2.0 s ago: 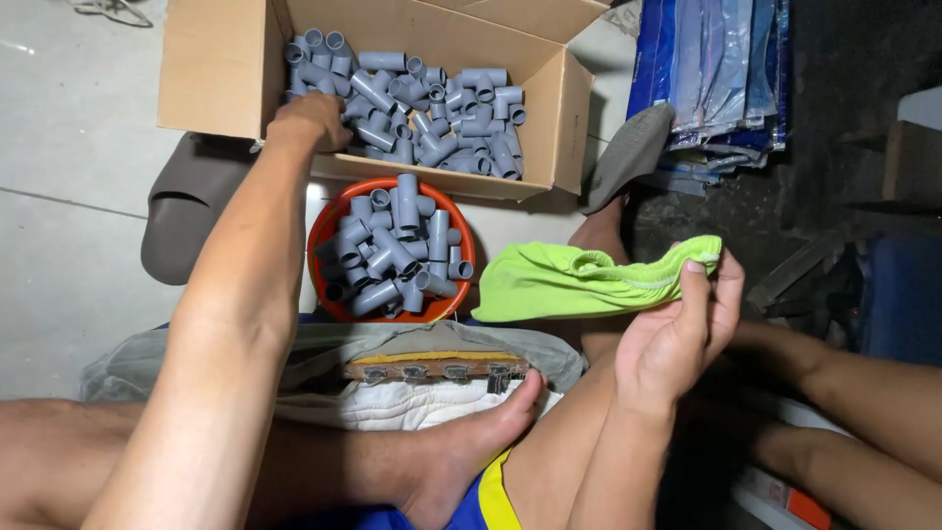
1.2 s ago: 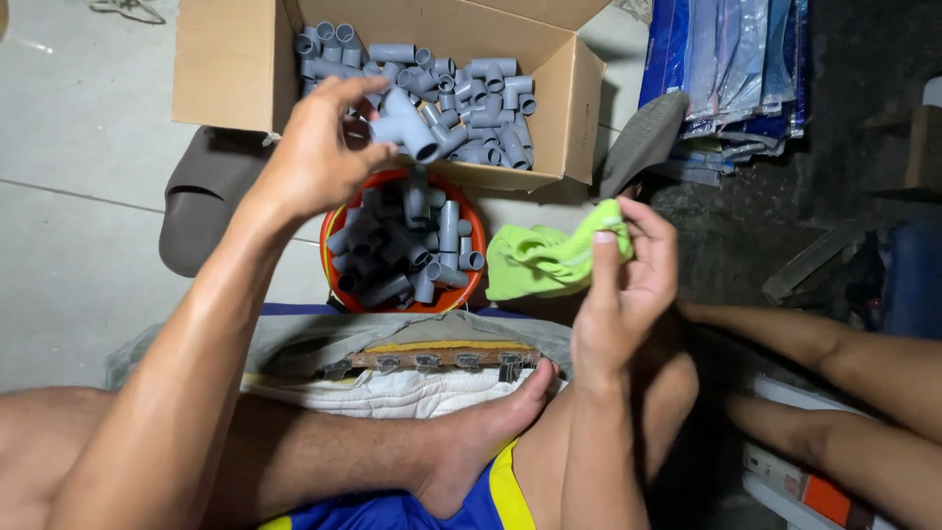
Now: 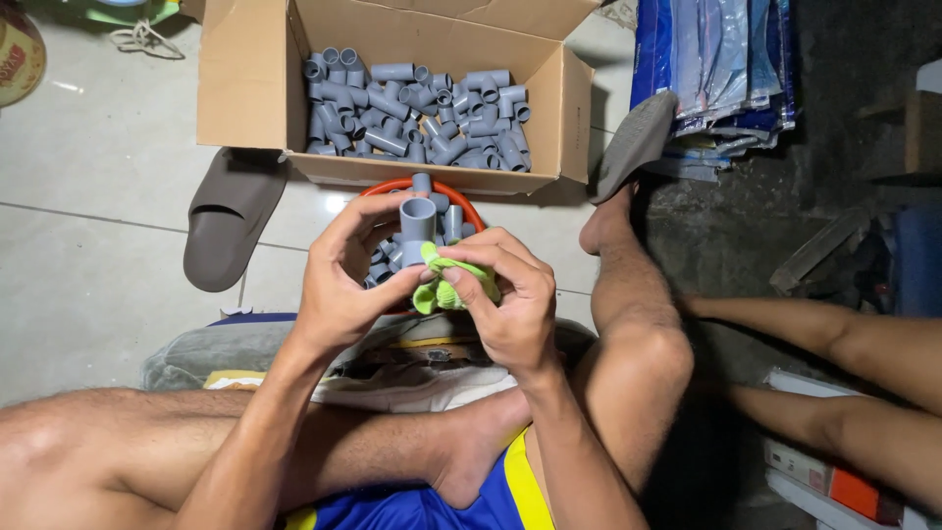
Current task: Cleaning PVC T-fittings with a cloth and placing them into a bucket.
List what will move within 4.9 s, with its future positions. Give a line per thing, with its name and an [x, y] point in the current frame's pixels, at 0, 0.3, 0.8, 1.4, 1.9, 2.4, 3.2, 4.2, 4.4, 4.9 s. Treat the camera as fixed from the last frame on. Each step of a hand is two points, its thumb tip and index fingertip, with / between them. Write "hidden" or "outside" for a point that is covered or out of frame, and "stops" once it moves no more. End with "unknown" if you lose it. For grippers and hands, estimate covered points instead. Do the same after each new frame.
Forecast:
lime green cloth: [446, 283] [470, 268] [487, 251] [483, 254] [493, 298] [443, 296] [445, 274] [445, 285] [421, 310] [462, 273]
gray PVC T-fitting: [418, 233] [434, 253] [443, 251] [448, 255] [456, 292] [404, 263] [401, 265] [405, 278] [390, 264] [417, 288]
left hand: [438, 277]/[412, 193] [448, 289]/[436, 227] [456, 291]/[449, 219] [455, 293]/[450, 220] [459, 333]/[462, 251] [413, 299]/[398, 222] [414, 302]/[394, 223] [413, 324]/[399, 243] [399, 309]/[383, 233] [418, 336]/[417, 252]
right hand: [444, 265]/[436, 251] [469, 242]/[458, 229] [483, 232]/[478, 218] [488, 230]/[479, 213] [500, 271]/[488, 248] [438, 273]/[433, 253] [439, 252]/[432, 236] [447, 270]/[443, 251] [428, 297]/[424, 276] [453, 264]/[446, 249]

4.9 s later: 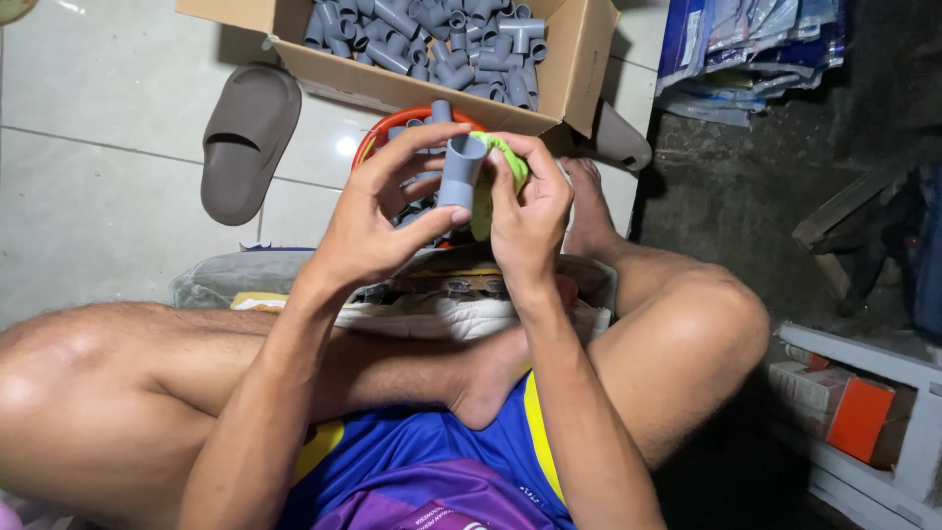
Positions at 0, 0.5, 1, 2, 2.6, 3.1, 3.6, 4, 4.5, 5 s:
lime green cloth: [502, 169] [470, 185] [469, 196] [493, 196] [483, 186] [460, 193] [481, 177] [481, 181] [467, 197] [474, 201]
gray PVC T-fitting: [461, 172] [436, 143] [444, 155] [465, 193] [447, 156] [436, 143] [441, 151] [437, 146] [433, 140] [445, 179]
left hand: [459, 225]/[463, 133] [446, 194]/[436, 107] [453, 206]/[457, 121] [454, 238]/[478, 157] [447, 206]/[440, 116] [438, 177]/[409, 116] [458, 185]/[412, 124] [459, 182]/[414, 115] [456, 178]/[402, 102] [472, 202]/[465, 147]
right hand: [494, 160]/[487, 143] [467, 177]/[469, 155] [460, 185]/[450, 167] [494, 166]/[486, 154] [477, 178]/[479, 153] [471, 172]/[470, 156] [480, 164]/[479, 144] [472, 175]/[473, 154] [463, 183]/[465, 160] [485, 172]/[483, 153]

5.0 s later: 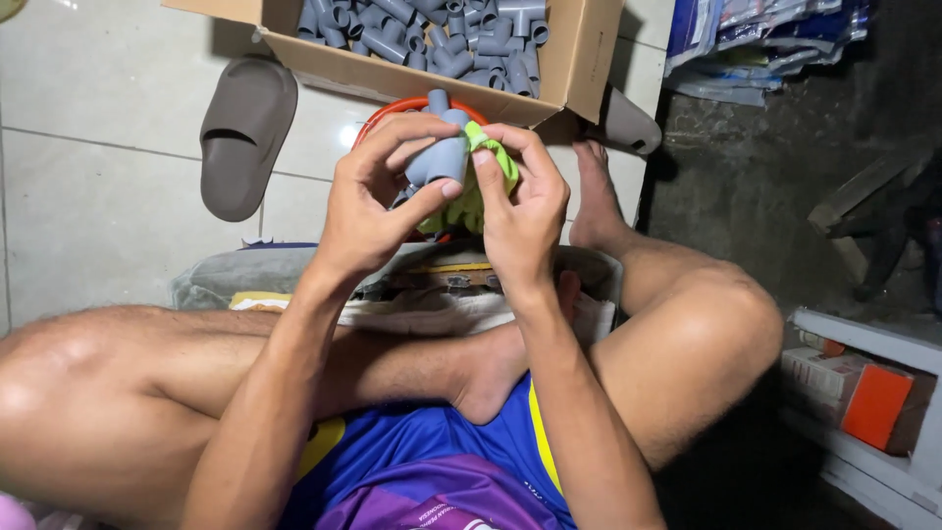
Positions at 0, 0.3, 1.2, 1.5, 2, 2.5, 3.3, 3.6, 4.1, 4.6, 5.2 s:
lime green cloth: [471, 184] [456, 173] [491, 166] [461, 158] [470, 155] [466, 151] [446, 162] [448, 174] [447, 171] [452, 165] [433, 176]
gray PVC T-fitting: [439, 162] [429, 119] [458, 145] [423, 103] [431, 115] [423, 113] [413, 96] [420, 97] [415, 98] [416, 94] [423, 97]
left hand: [468, 184]/[459, 127] [443, 156]/[442, 101] [467, 178]/[453, 119] [431, 138]/[403, 71] [455, 171]/[418, 53] [455, 172]/[404, 67] [442, 136]/[390, 60] [441, 146]/[405, 55] [437, 147]/[401, 54] [432, 132]/[403, 46] [436, 115]/[406, 39]
right hand: [481, 153]/[478, 134] [462, 169]/[466, 139] [487, 144]/[486, 124] [456, 129]/[451, 107] [459, 133]/[457, 115] [470, 132]/[472, 113] [445, 143]/[448, 125] [458, 155]/[464, 130] [453, 153]/[459, 128] [456, 138]/[464, 118] [450, 141]/[444, 133]

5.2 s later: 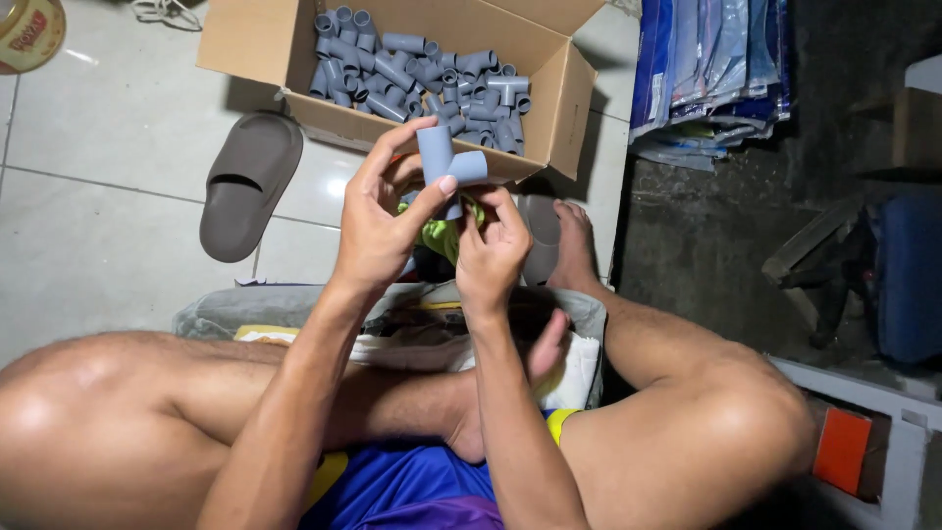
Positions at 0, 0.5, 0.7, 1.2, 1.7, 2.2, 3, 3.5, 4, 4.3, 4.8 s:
lime green cloth: [443, 233] [453, 205] [451, 209] [471, 215] [462, 193] [466, 219] [459, 200] [459, 235] [468, 210] [455, 234] [471, 201]
gray PVC T-fitting: [445, 165] [435, 163] [441, 166] [454, 182] [434, 166] [452, 175] [442, 190] [462, 204] [443, 223] [468, 209] [449, 214]
left hand: [456, 181]/[433, 115] [433, 179]/[414, 118] [437, 180]/[420, 123] [450, 195]/[454, 148] [437, 188]/[432, 131] [452, 194]/[454, 147] [445, 199]/[441, 157] [463, 217]/[480, 180] [439, 197]/[434, 187] [437, 200]/[456, 165] [434, 183]/[432, 164]
right hand: [461, 201]/[456, 195] [460, 191]/[464, 184] [463, 192]/[466, 189] [485, 187]/[471, 179] [468, 187]/[436, 184] [475, 188]/[467, 171] [473, 190]/[479, 176] [484, 213]/[482, 196] [482, 203]/[468, 227] [504, 200]/[488, 216] [490, 190]/[473, 220]

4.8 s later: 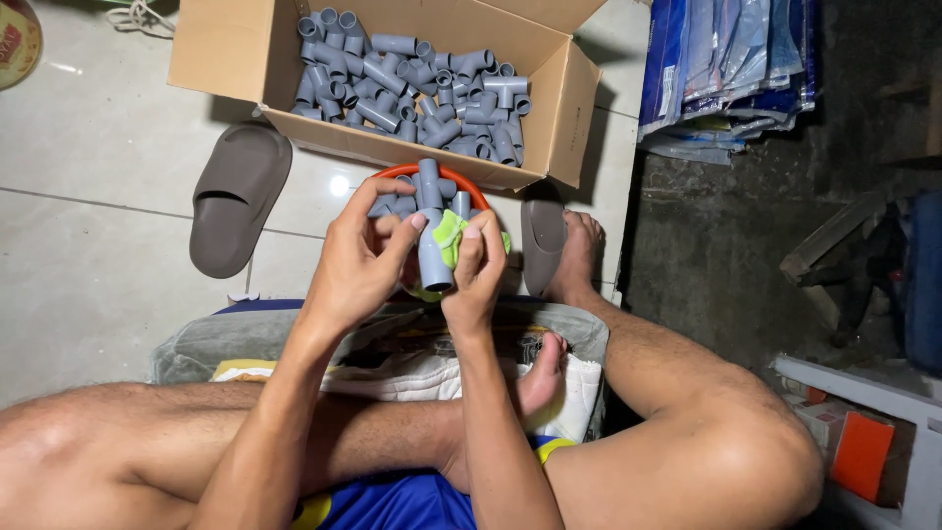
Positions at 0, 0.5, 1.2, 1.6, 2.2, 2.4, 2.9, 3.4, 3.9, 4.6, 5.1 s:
lime green cloth: [455, 236] [453, 238] [459, 242] [471, 243] [462, 239] [467, 235] [467, 241] [456, 246] [443, 257] [437, 268] [441, 256]
gray PVC T-fitting: [431, 252] [431, 249] [436, 250] [455, 246] [441, 230] [430, 216] [426, 217] [410, 210] [408, 222] [405, 229] [415, 212]
left hand: [413, 220]/[412, 199] [429, 238]/[427, 236] [442, 245]/[422, 262] [434, 251]/[455, 204] [444, 251]/[436, 227] [433, 237]/[431, 200] [420, 232]/[430, 196] [408, 228]/[419, 191] [401, 239]/[419, 206] [406, 246]/[406, 213] [406, 231]/[405, 198]
right hand: [474, 224]/[459, 254] [474, 227]/[460, 254] [483, 230]/[463, 252] [496, 222]/[468, 237] [486, 219]/[458, 225] [498, 215]/[485, 206] [470, 220]/[488, 210] [439, 235]/[461, 211] [437, 242]/[445, 224] [432, 250]/[426, 230] [443, 244]/[449, 225]

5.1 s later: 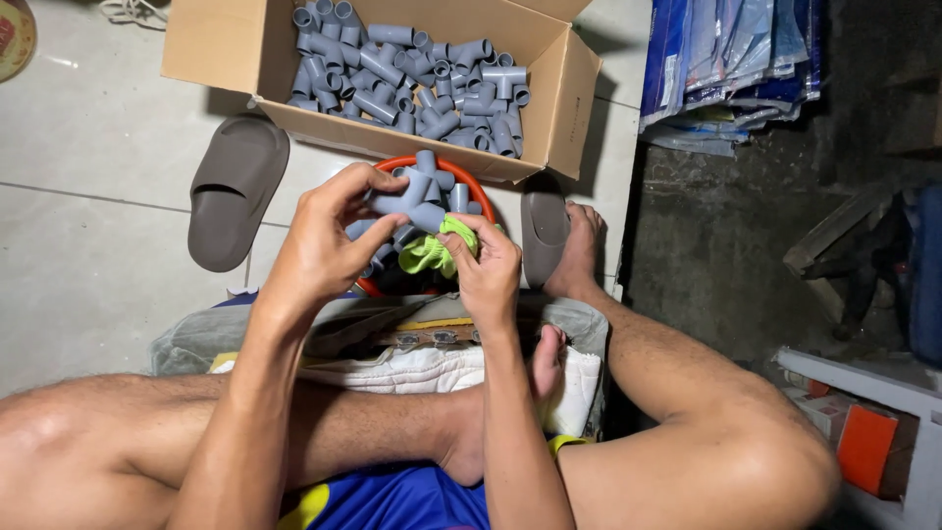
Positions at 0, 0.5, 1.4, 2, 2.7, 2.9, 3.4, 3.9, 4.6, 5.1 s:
lime green cloth: [437, 249] [472, 245] [440, 258] [434, 256] [419, 245] [423, 246] [423, 246] [434, 241] [435, 248] [468, 251]
gray PVC T-fitting: [409, 203] [352, 171] [388, 196] [397, 203] [381, 206] [379, 209] [391, 196] [393, 191] [380, 215] [368, 187]
left hand: [401, 222]/[400, 189] [365, 195]/[356, 141] [387, 223]/[410, 189] [384, 236]/[412, 213] [373, 236]/[402, 212] [374, 237]/[408, 212] [385, 225]/[394, 206] [399, 223]/[407, 205] [384, 232]/[393, 201] [365, 215]/[374, 171]
right hand: [440, 237]/[446, 218] [567, 205]/[561, 210] [429, 240]/[428, 219] [427, 246]/[446, 227] [416, 236]/[461, 194] [420, 241]/[458, 188] [425, 234]/[429, 229] [417, 232]/[422, 211] [425, 233]/[420, 216] [478, 232]/[479, 220]

